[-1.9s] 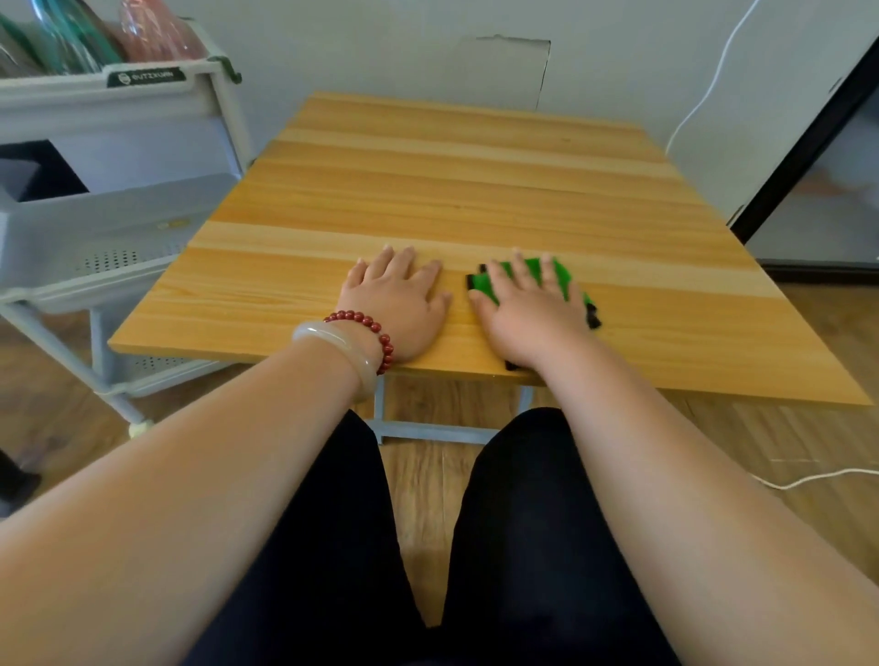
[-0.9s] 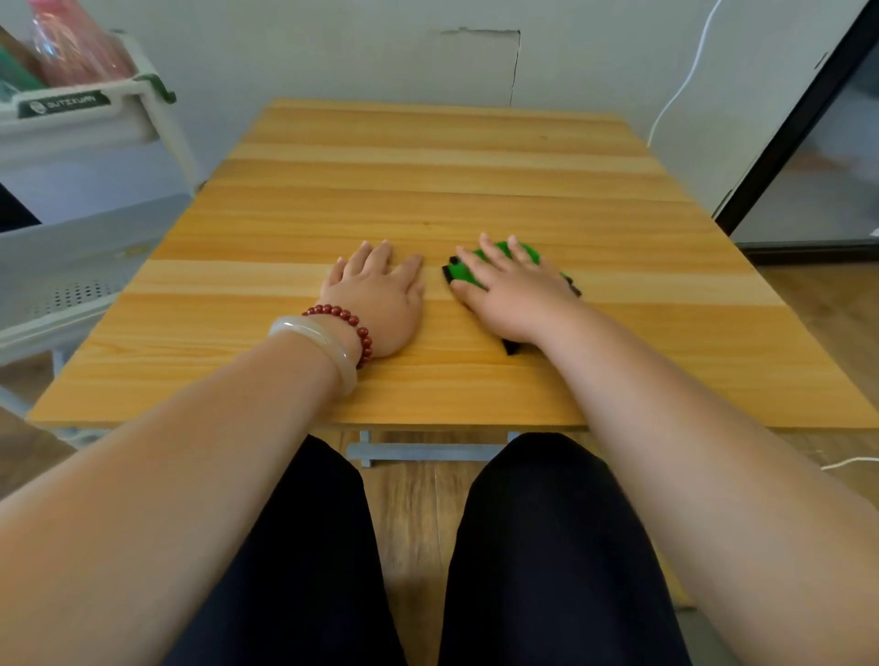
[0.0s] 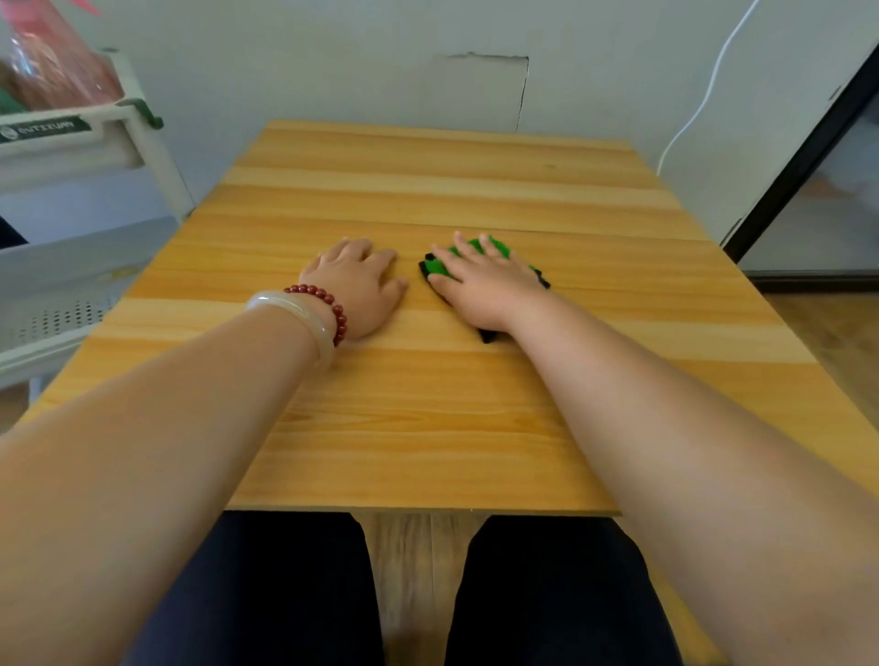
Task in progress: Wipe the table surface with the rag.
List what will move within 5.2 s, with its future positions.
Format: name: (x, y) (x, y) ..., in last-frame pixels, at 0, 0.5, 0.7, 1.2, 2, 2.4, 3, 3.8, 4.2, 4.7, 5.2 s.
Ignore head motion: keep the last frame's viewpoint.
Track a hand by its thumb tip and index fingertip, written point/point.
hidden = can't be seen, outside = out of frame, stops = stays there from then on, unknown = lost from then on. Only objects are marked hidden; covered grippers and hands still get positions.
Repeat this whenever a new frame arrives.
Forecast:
green rag with black trim: (481, 276) (480, 246) (488, 232) (417, 224) (403, 213) (364, 209) (294, 216) (260, 203) (276, 204) (324, 245) (347, 264)
left hand: (405, 274)/(391, 245) (404, 273)/(393, 244) (362, 252)/(345, 225) (340, 243)/(322, 219) (286, 242)/(240, 213) (288, 242)/(240, 213) (224, 228)/(210, 225) (223, 231)/(195, 208) (220, 231)/(194, 210) (219, 228)/(212, 236) (315, 263)/(312, 238)
right hand: (431, 269)/(436, 239) (433, 237)/(438, 214) (443, 220)/(456, 201) (372, 214)/(378, 195) (360, 202)/(364, 184) (352, 203)/(327, 184) (279, 211)/(250, 204) (244, 197)/(216, 187) (262, 198)/(237, 188) (293, 244)/(272, 228) (355, 269)/(383, 233)

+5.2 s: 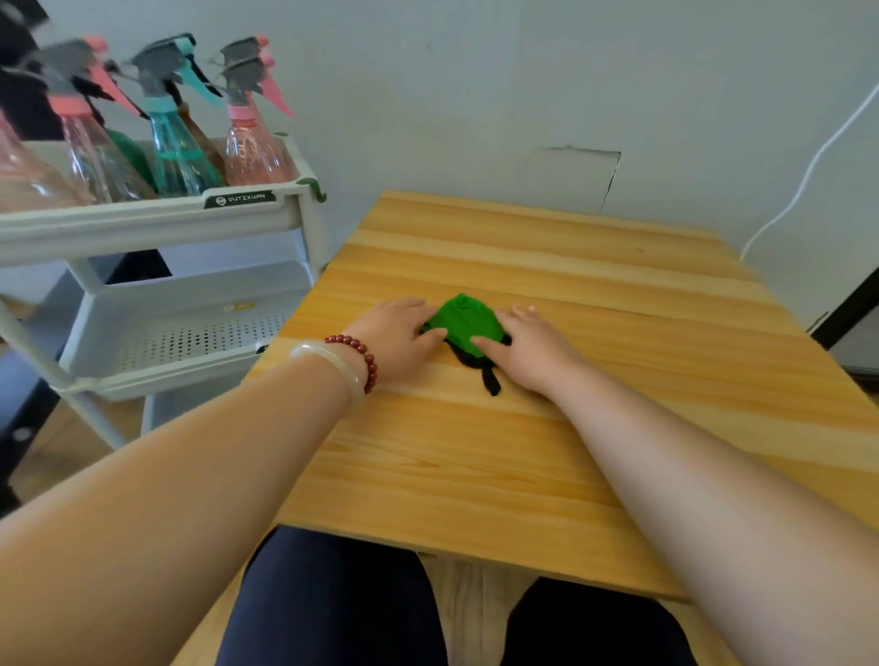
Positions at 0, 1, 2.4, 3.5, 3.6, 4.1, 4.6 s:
green rag with black trim: (466, 328) (461, 340) (444, 308) (427, 274) (425, 278) (412, 237) (409, 354)
left hand: (444, 326)/(437, 302) (495, 349)/(476, 308) (404, 256)/(414, 266) (380, 197)/(390, 212) (375, 207)/(386, 212) (365, 210)/(379, 207) (359, 386)/(374, 396)
right hand: (474, 334)/(496, 303) (513, 332)/(527, 299) (452, 263)/(449, 280) (441, 188)/(440, 191) (436, 198)/(437, 199) (439, 209)/(435, 203) (440, 416)/(433, 396)

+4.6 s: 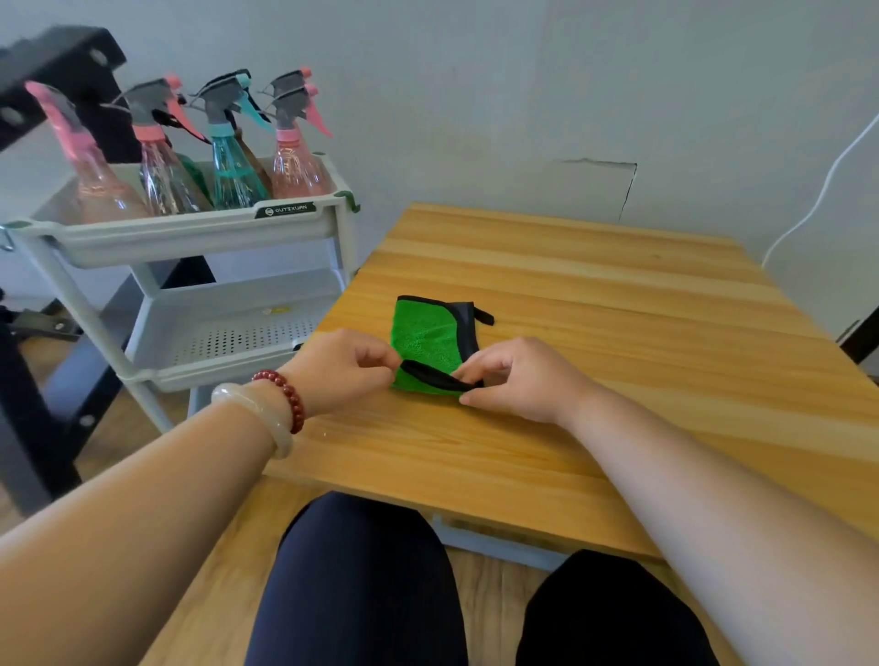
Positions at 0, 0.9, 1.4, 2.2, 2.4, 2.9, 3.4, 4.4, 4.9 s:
green rag with black trim: (433, 343) (440, 329) (443, 316) (468, 214) (455, 193) outside outside (280, 97) (292, 161)
left hand: (388, 371)/(401, 379) (436, 330)/(454, 303) (453, 276)/(434, 286) (466, 182)/(445, 211) (468, 118)/(440, 156) outside outside (265, 87)/(278, 68) (293, 178)/(281, 165)
right hand: (460, 399)/(454, 382) (470, 328)/(469, 328) (476, 278)/(480, 276) (490, 212)/(495, 190) (494, 162)/(496, 143) (401, 13)/(413, 14) outside (317, 83)/(328, 85) (327, 144)/(338, 142)

